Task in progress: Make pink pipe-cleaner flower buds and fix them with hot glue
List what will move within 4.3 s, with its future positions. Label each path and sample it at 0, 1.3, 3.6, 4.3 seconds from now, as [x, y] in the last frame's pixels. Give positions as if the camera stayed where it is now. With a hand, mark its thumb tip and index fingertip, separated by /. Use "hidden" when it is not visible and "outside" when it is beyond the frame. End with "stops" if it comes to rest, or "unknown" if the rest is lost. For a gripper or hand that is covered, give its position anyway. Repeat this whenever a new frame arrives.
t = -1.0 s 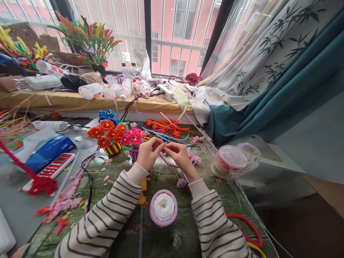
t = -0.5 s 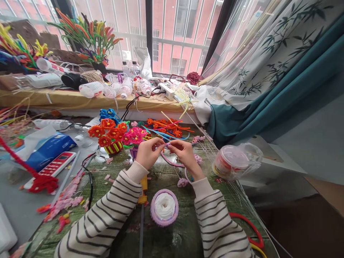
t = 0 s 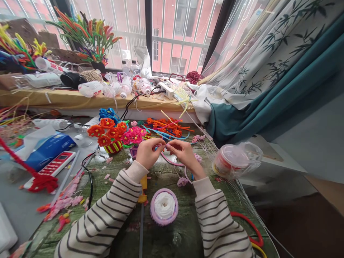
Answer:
yellow hot glue gun: [144, 188] [144, 188] [144, 188] [138, 182]
right hand: [166, 147]/[166, 149] [166, 144]/[166, 148] [187, 138]/[186, 142] [181, 128]/[179, 133]

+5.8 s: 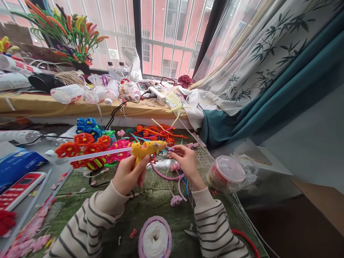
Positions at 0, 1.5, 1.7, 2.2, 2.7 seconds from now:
yellow hot glue gun: [145, 150] [136, 147] [141, 150] [147, 151] [147, 150]
red pipe cleaner with clumped end: [5, 220] outside outside outside outside
left hand: [151, 159]/[144, 174] [147, 155]/[146, 155] [151, 157]/[148, 165] [154, 158]/[152, 157] [152, 156]/[155, 157]
right hand: [169, 152]/[172, 151] [163, 152]/[166, 151] [166, 150]/[169, 149] [156, 168]/[156, 166] [150, 170]/[148, 166]

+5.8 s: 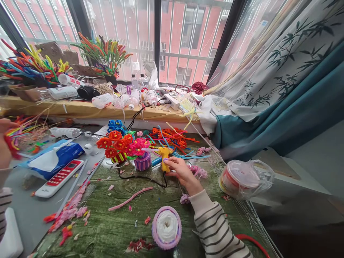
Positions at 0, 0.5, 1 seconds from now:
red pipe cleaner with clumped end: hidden [146, 138] [162, 140]
right hand: [163, 161]/[165, 162] [174, 166]/[175, 171] [167, 173]/[173, 180]

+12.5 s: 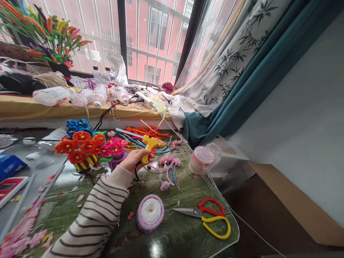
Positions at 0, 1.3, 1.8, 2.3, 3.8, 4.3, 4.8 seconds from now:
yellow hot glue gun: [150, 145] [144, 145] [144, 146] [142, 145] [141, 140] [146, 143] [146, 154]
left hand: [152, 152]/[152, 154] [147, 147]/[146, 152] [145, 147]/[145, 152] [144, 147]/[144, 152] [145, 148]/[143, 156] [151, 152]/[148, 155] [149, 163]/[151, 158]

